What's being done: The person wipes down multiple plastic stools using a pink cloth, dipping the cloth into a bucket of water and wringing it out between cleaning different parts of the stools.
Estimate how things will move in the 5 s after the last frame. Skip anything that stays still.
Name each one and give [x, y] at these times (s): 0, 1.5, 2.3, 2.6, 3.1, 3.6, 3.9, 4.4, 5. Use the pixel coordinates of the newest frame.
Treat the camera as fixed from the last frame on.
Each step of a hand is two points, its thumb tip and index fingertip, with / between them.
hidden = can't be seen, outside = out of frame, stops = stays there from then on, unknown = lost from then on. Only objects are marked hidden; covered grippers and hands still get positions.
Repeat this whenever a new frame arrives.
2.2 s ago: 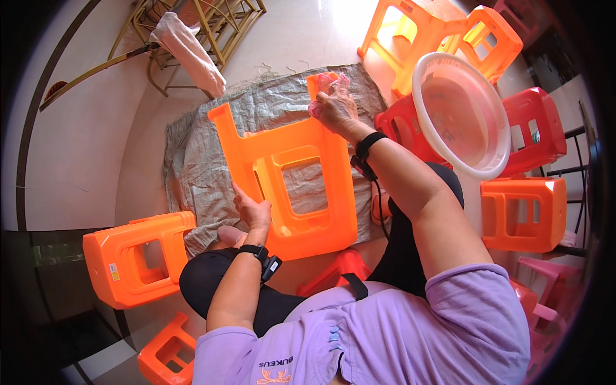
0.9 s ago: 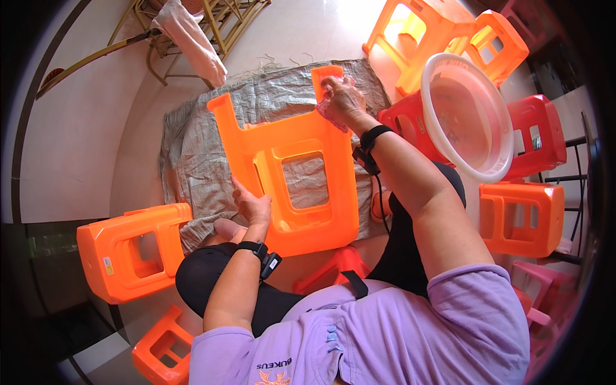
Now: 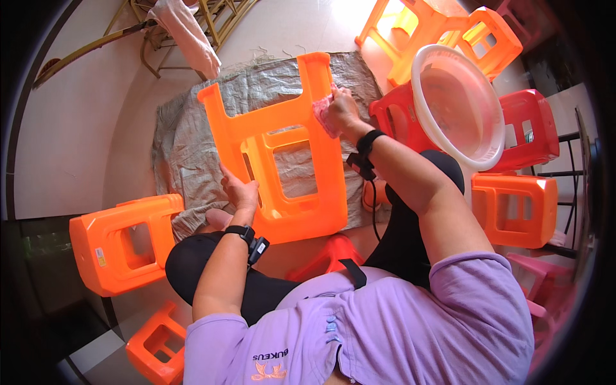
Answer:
orange plastic stool: [279, 159] [290, 124] [283, 131] [281, 131] [276, 132] [282, 132] [279, 129] [278, 136] [283, 132]
pink cloth: [324, 114] [303, 146] [280, 64] [265, 59] [339, 86] [319, 77] [332, 81] [352, 112] [300, 182]
left hand: [255, 181]/[219, 162] [265, 145]/[282, 139] [305, 172]/[280, 160] [300, 170]/[270, 157] [289, 165]/[261, 152] [290, 165]/[265, 153] [296, 162]/[270, 147] [291, 161]/[267, 149] [272, 146]/[268, 142]
right hand: [334, 95]/[335, 90] [303, 177]/[296, 148] [273, 66]/[281, 45] [262, 69]/[258, 55] [329, 87]/[337, 73] [312, 85]/[312, 71] [331, 76]/[332, 64] [342, 118]/[349, 101] [299, 216]/[297, 195]

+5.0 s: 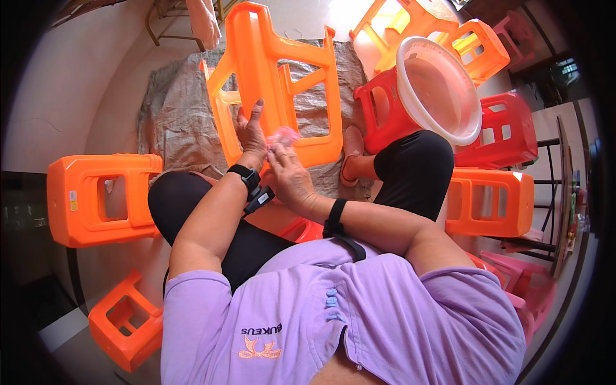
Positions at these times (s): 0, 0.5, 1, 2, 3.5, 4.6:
orange plastic stool: [271, 91] [269, 97] [265, 88] [254, 103] [241, 115] [242, 113]
pink cloth: [282, 140] [317, 158] [278, 120] [301, 147] [275, 81] [273, 77]
left hand: [260, 101]/[256, 101] [257, 102]/[253, 101] [255, 101]/[253, 99] [235, 120]/[213, 125] [226, 154]/[203, 152] [226, 153]/[205, 151]
right hand: [278, 173]/[278, 151] [317, 152]/[317, 146] [287, 125]/[277, 107] [310, 159]/[304, 144] [267, 73]/[273, 57] [264, 73]/[260, 53]

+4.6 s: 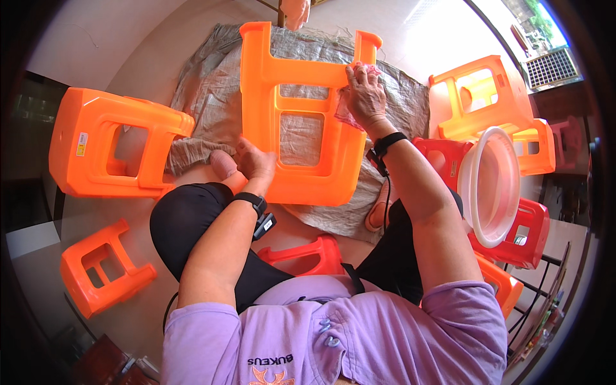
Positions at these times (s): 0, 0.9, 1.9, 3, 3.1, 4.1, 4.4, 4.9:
orange plastic stool: [303, 120] [305, 117] [315, 140] [323, 135] [320, 128] stops
pink cloth: [353, 99] [357, 94] [405, 72] [359, 168] [340, 203] [503, 208] stops
left hand: [269, 153]/[247, 141] [274, 153]/[250, 138] [271, 165]/[254, 144] [275, 124]/[270, 111] [259, 127]/[258, 121] [264, 118]/[264, 115] [244, 123]/[244, 120] [249, 120]/[248, 117]
right hand: [345, 90]/[350, 67] [368, 81]/[376, 67] [390, 89]/[391, 67] [342, 179]/[339, 172] [341, 182]/[340, 180] [398, 214]/[390, 214] [387, 210]/[380, 208] [386, 208]/[380, 205]

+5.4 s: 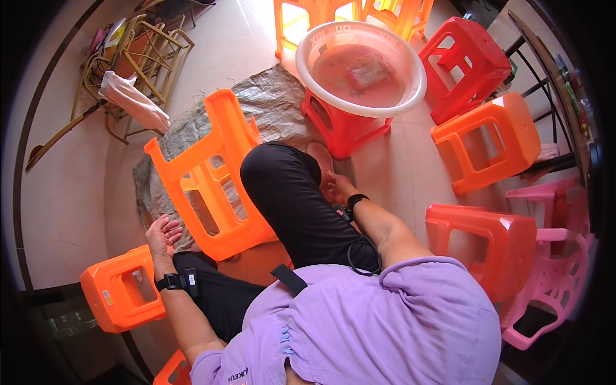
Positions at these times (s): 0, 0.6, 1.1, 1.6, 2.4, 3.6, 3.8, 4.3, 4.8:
right hand: [328, 171]/[325, 177] [329, 176]/[326, 177] [328, 170]/[326, 174] [324, 180]/[319, 178] [326, 174]/[324, 175] [322, 183]/[322, 181] [321, 188]/[318, 178] [328, 173]/[329, 176] [327, 179]/[323, 174]

